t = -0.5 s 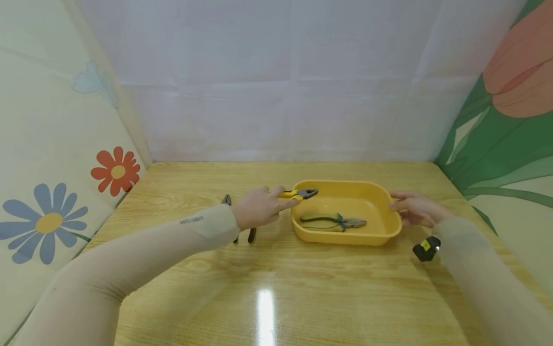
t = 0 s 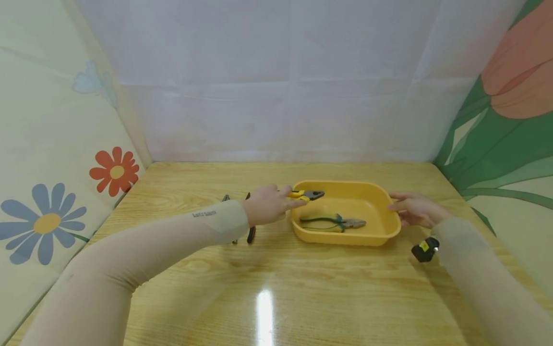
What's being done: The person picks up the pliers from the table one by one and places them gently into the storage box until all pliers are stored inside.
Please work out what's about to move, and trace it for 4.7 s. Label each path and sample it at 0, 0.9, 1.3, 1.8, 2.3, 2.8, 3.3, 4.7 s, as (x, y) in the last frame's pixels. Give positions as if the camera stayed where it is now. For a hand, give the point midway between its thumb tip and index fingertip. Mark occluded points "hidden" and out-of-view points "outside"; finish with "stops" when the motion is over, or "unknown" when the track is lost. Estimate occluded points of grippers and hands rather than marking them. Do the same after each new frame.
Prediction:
yellow-handled combination pliers: (300, 195) (316, 197) (321, 198) (328, 200) stops
left hand: (302, 208) (318, 212) (323, 213) (333, 211) (338, 212) (337, 210) (337, 213) (304, 202)

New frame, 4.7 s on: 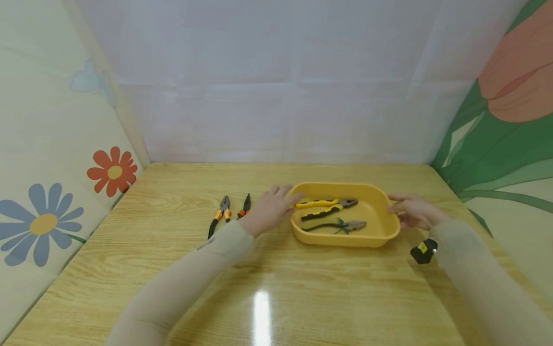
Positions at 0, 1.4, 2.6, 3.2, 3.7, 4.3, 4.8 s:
left hand: (304, 203) (274, 211) (253, 217) (240, 224) (233, 226) (231, 226) (230, 221)

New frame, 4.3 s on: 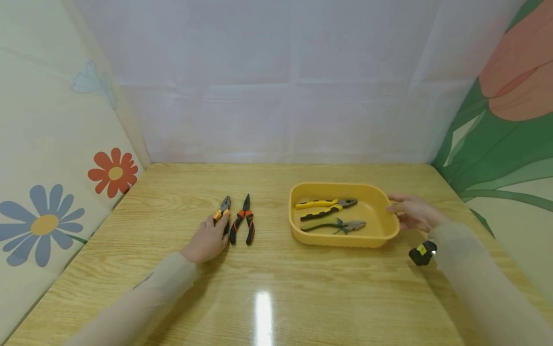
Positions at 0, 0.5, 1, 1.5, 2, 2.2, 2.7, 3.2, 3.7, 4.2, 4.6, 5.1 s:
orange and black combination pliers: (221, 214) (221, 214) (221, 213) (221, 206) (226, 202) (230, 202) (237, 201) (245, 200) (255, 200) (262, 202) (270, 202) (283, 203)
left hand: (230, 226) (229, 221) (231, 221) (233, 214) (239, 212) (242, 213) (248, 213) (257, 211) (266, 212) (273, 214) (281, 215) (293, 216)

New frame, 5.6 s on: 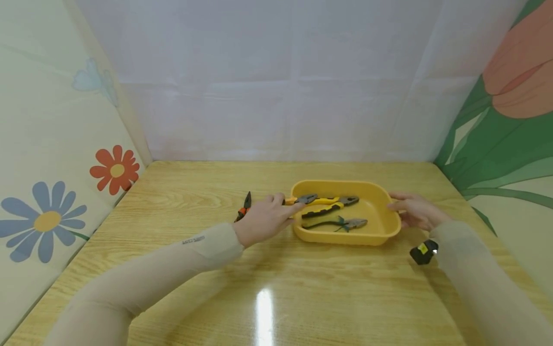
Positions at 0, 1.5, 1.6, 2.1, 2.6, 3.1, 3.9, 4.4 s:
orange and black combination pliers: (294, 201) (312, 203) (314, 203) (322, 204) (329, 206) (332, 207) (330, 214) (330, 214)
left hand: (305, 215) (323, 217) (325, 216) (331, 217) (339, 220) (344, 220) (337, 213) (314, 209)

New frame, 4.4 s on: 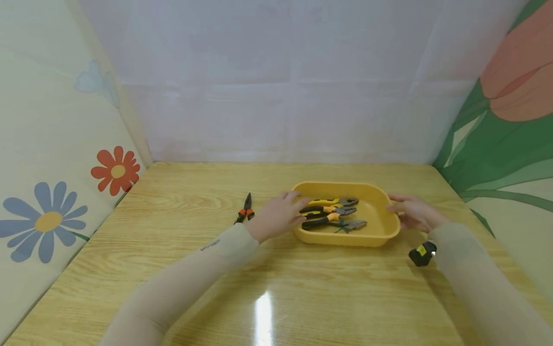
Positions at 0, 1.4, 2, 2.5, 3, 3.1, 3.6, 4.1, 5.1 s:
red and black needle-nose pliers: (245, 213) (245, 213) (245, 213) (245, 213) (246, 213) (246, 213) (246, 212) (243, 206) (255, 198)
left hand: (314, 211) (279, 220) (269, 224) (265, 224) (260, 222) (259, 222) (256, 223) (250, 217) (260, 204)

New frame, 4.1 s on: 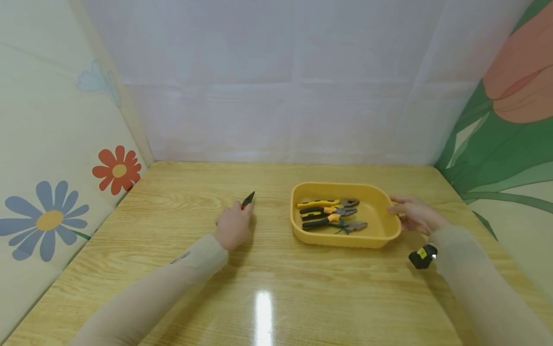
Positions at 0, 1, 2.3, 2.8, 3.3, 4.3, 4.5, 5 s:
red and black needle-nose pliers: (243, 207) (254, 197) (280, 195) (288, 195) (296, 196) (313, 199) (317, 201) (328, 204)
left hand: (250, 218) (260, 204) (283, 203) (292, 204) (299, 206) (314, 212) (317, 213) (327, 214)

